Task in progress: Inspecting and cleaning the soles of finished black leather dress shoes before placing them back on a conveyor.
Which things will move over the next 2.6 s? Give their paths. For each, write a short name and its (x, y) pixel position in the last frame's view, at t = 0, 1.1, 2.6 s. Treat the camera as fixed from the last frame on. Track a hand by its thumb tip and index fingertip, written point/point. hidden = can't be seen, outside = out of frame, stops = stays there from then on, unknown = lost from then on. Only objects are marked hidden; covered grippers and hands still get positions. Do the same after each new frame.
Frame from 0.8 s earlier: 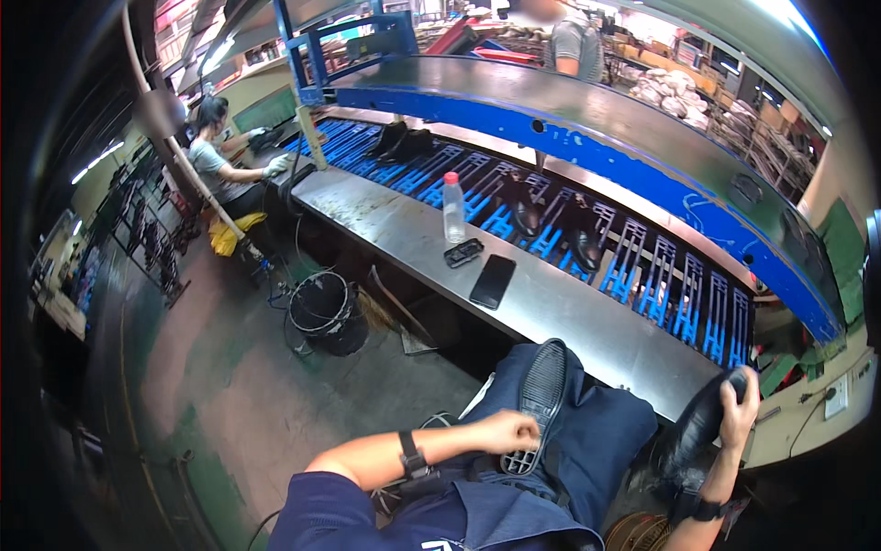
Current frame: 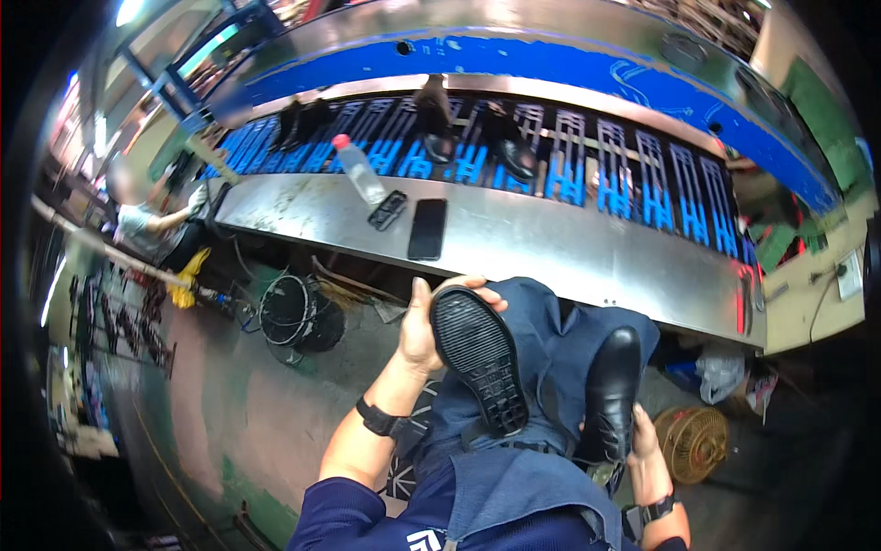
black leather dress shoe: (611, 397) (577, 412) (524, 383)
black rubber shoe sole: (480, 358) (544, 363) (563, 338)
left hand: (418, 274)/(484, 278) (542, 343)/(594, 347) (514, 334)/(533, 316)
right hand: (637, 401)/(598, 400) (603, 401)/(560, 390) (564, 410)/(575, 389)

